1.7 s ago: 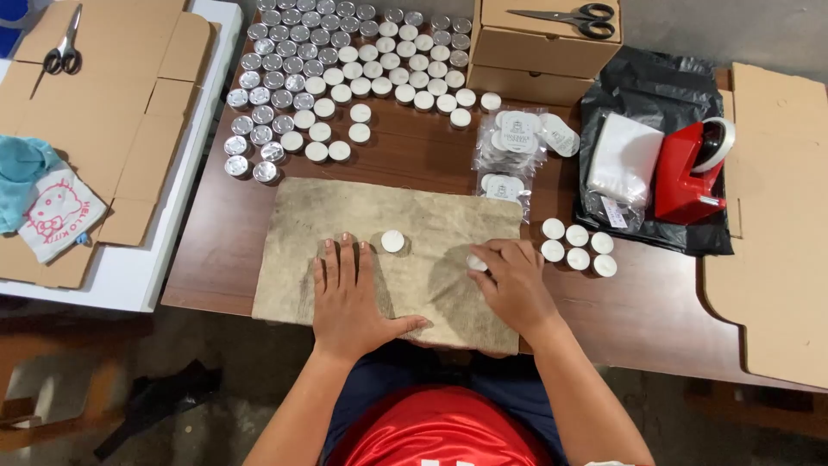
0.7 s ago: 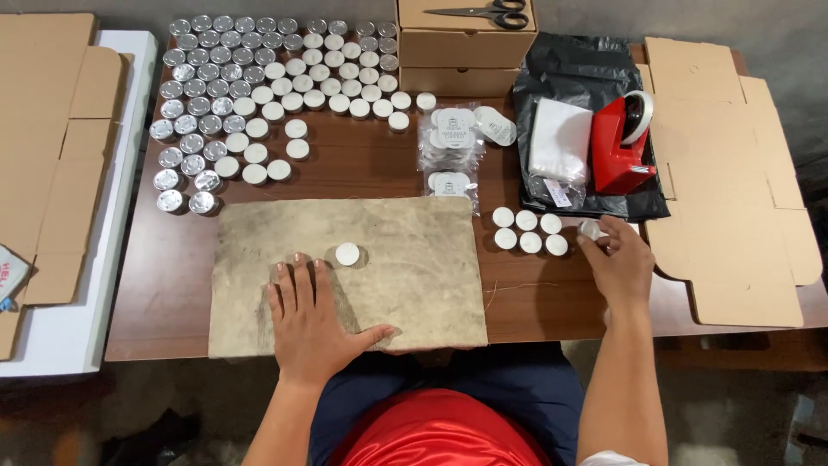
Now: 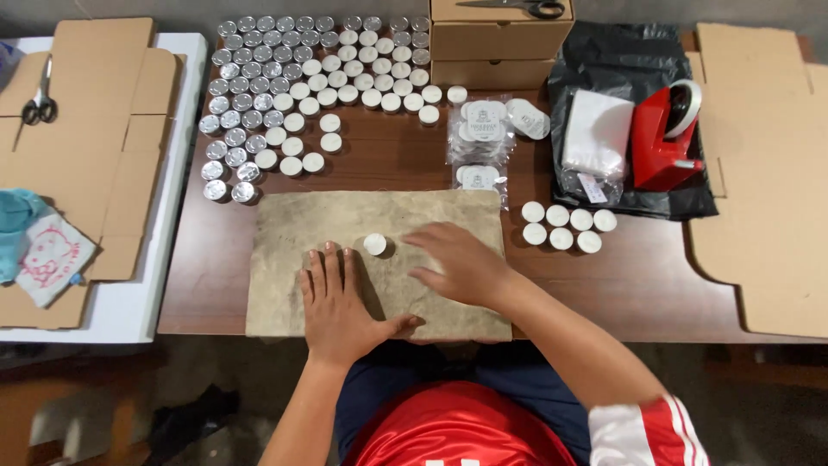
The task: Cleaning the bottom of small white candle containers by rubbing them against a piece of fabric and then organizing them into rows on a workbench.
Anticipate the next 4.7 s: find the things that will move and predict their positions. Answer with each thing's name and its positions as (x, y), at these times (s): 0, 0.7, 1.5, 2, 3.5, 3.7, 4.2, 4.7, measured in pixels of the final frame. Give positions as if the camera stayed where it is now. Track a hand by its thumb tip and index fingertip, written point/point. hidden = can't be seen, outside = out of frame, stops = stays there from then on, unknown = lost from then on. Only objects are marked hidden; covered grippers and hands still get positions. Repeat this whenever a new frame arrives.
white tealight candle: (375, 243) (423, 295) (430, 294) (431, 284) stops
left hand: (419, 325)/(346, 249) (418, 321)/(351, 248) (427, 326)/(374, 250) (427, 326)/(373, 249) (358, 243)/(306, 203) stops
right hand: (410, 271)/(404, 241) (423, 306)/(415, 284) (426, 307)/(424, 282) (428, 297)/(424, 274) (431, 293)/(428, 275) (428, 291)/(429, 272) (426, 292)/(431, 263) (427, 289)/(429, 263)

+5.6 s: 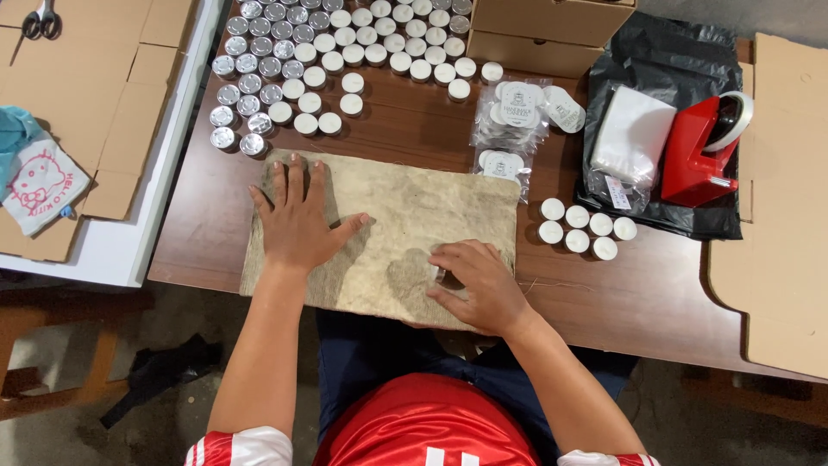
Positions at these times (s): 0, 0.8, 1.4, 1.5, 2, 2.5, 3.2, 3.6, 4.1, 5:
white tealight candle: (440, 273) (436, 269) (434, 271) (432, 271) (435, 272) (429, 294) (432, 290) (434, 273) (465, 276) (625, 253)
right hand: (427, 289)/(429, 262) (427, 283)/(429, 260) (431, 278)/(427, 266) (425, 289)/(428, 262) (433, 279)/(427, 269) (425, 305)/(425, 285) (431, 303)/(426, 282) (427, 284)/(426, 264) (452, 289)/(453, 267) (616, 268)/(649, 249)

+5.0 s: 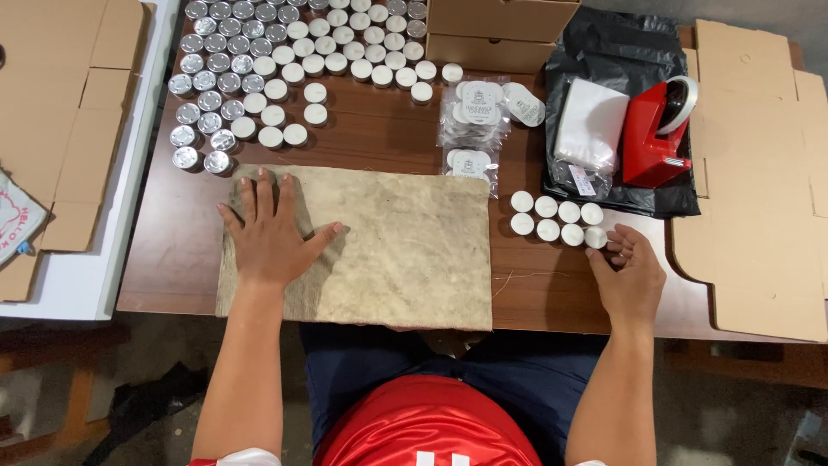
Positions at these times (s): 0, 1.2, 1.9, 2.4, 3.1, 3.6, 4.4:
white tealight candle: (314, 93) (314, 93) (337, 133) (353, 160) (393, 232) (386, 242) (395, 228)
left hand: (342, 224)/(288, 178) (343, 226)/(290, 180) (339, 228)/(289, 180) (340, 228)/(290, 181) (338, 236)/(281, 181) (391, 282)/(330, 223) (401, 294)/(328, 222)
right hand: (589, 252)/(617, 231) (491, 206)/(510, 178) (324, 122)/(316, 103) (348, 170)/(343, 145) (390, 253)/(390, 218) (389, 257)/(384, 232) (395, 236)/(396, 217)

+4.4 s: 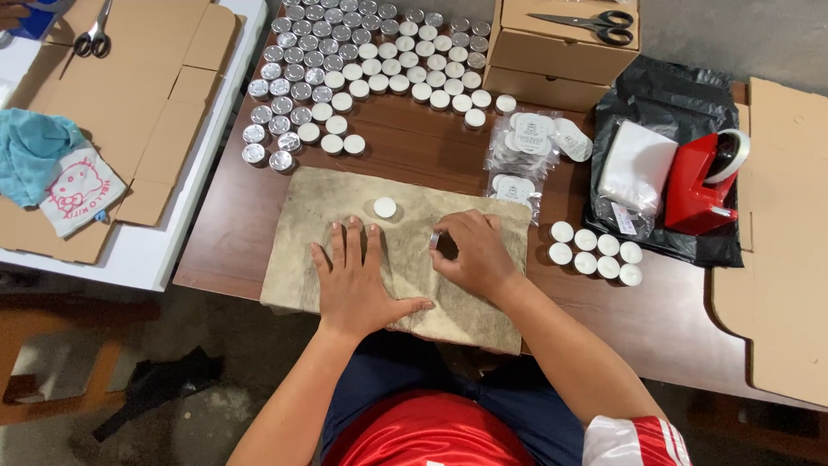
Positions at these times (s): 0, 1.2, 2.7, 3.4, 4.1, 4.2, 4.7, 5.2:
white tealight candle: (435, 241) (433, 245) (432, 240) (430, 241) (424, 237) (426, 235) (428, 244) (424, 263)
right hand: (433, 248)/(435, 230) (428, 258)/(432, 237) (424, 242)/(425, 236) (424, 239)/(423, 234) (423, 246)/(425, 237) (421, 248)/(426, 235) (426, 255)/(416, 245) (416, 278)/(414, 257)

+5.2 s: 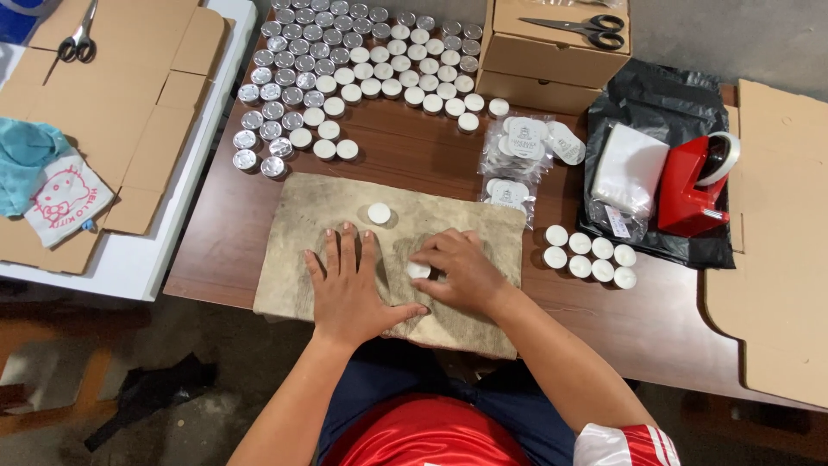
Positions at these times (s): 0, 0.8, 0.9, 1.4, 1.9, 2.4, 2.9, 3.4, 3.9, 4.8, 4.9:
white tealight candle: (419, 269) (445, 237) (440, 253) (424, 271) (422, 266) (421, 265) (560, 276) (648, 262) stops
white tealight candle: (379, 214) (379, 214) (379, 214) (379, 214) (379, 214) (379, 214) (379, 214) (379, 214) (379, 214) (413, 275) (425, 249)
right hand: (411, 284)/(409, 263) (441, 250)/(438, 225) (435, 266)/(425, 243) (419, 282)/(412, 266) (426, 277)/(411, 256) (411, 281)/(415, 241) (553, 291)/(560, 259) (654, 276)/(679, 256) (465, 247)/(463, 214) (413, 287)/(408, 262) (422, 262)/(422, 239)

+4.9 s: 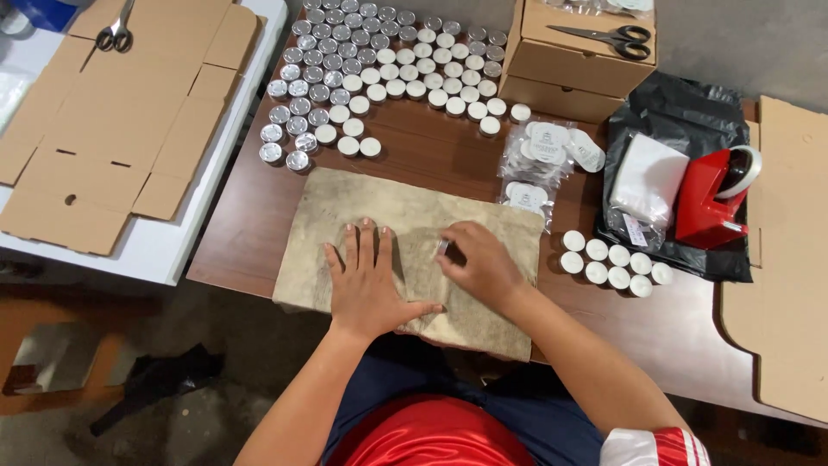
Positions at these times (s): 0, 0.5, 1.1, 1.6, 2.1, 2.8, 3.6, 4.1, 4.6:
white tealight candle: (442, 247) (439, 255) (446, 258) (445, 252) (449, 253) (450, 248) (452, 234) (439, 272) (449, 245)
right hand: (439, 260)/(439, 238) (433, 271)/(433, 251) (439, 265)/(443, 247) (443, 255)/(440, 242) (438, 265)/(444, 245) (446, 245)/(440, 241) (443, 244)/(449, 219) (436, 286)/(439, 267) (442, 250)/(446, 242)

